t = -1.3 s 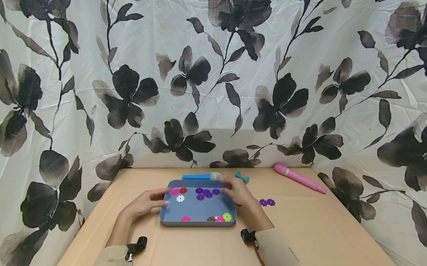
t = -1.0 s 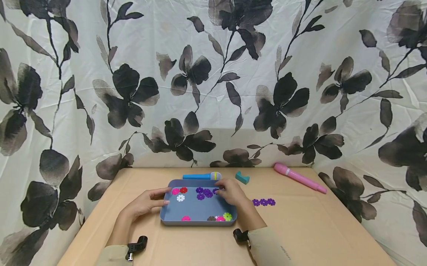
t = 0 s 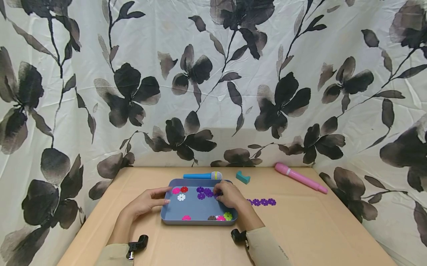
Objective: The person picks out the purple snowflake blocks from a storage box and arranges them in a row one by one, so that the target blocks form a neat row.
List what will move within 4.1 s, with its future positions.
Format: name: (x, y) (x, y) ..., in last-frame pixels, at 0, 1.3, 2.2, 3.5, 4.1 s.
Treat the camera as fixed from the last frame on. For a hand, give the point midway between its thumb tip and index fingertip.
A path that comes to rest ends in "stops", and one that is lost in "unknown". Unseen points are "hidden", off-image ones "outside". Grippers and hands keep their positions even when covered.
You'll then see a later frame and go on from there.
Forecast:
purple snowflake block: (217, 193) (258, 183) (278, 193) (280, 201) (279, 201)
right hand: (213, 198) (259, 184) (279, 194) (280, 203) (280, 203)

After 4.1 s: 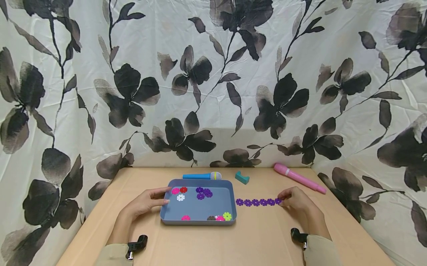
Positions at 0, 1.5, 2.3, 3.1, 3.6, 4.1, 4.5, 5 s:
purple snowflake block: (206, 191) (206, 191) (206, 191) (207, 192) (208, 192) (211, 190) (218, 184) (234, 181)
right hand: (279, 203) (225, 183) (207, 188) (204, 197) (205, 199) (207, 192) (215, 186) (232, 183)

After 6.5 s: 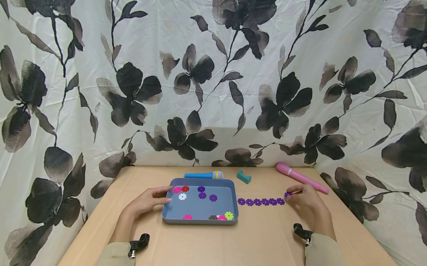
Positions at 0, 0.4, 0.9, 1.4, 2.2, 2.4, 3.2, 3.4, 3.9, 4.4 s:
right hand: (287, 197) (289, 201) (288, 202) (288, 200) (259, 177) (249, 177) (225, 184) (219, 187) (211, 196) (212, 202)

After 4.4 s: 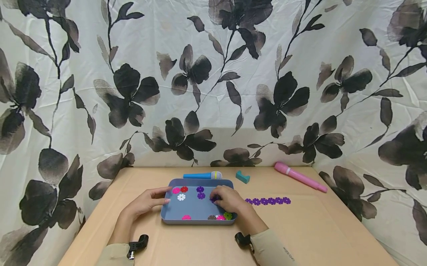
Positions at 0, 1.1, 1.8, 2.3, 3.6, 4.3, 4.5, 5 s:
purple snowflake block: (214, 198) (219, 197) (234, 186) (250, 182) (286, 190) (293, 195) stops
right hand: (210, 202) (215, 198) (232, 188) (248, 183) (286, 192) (294, 197) stops

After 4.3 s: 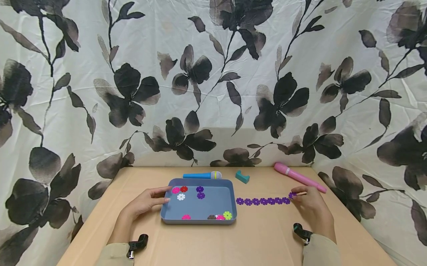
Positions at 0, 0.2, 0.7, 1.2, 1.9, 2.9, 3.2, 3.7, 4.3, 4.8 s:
right hand: (293, 197) (294, 197) (294, 200) (295, 200) (277, 180) (237, 176) (223, 179) (208, 189) (198, 195) (201, 201)

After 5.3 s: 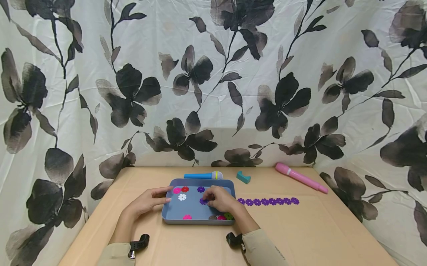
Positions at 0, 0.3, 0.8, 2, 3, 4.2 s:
purple snowflake block: (204, 201) (202, 201) (202, 204) (223, 188) (269, 176) (300, 190)
right hand: (203, 204) (201, 203) (201, 206) (221, 189) (269, 177) (301, 192)

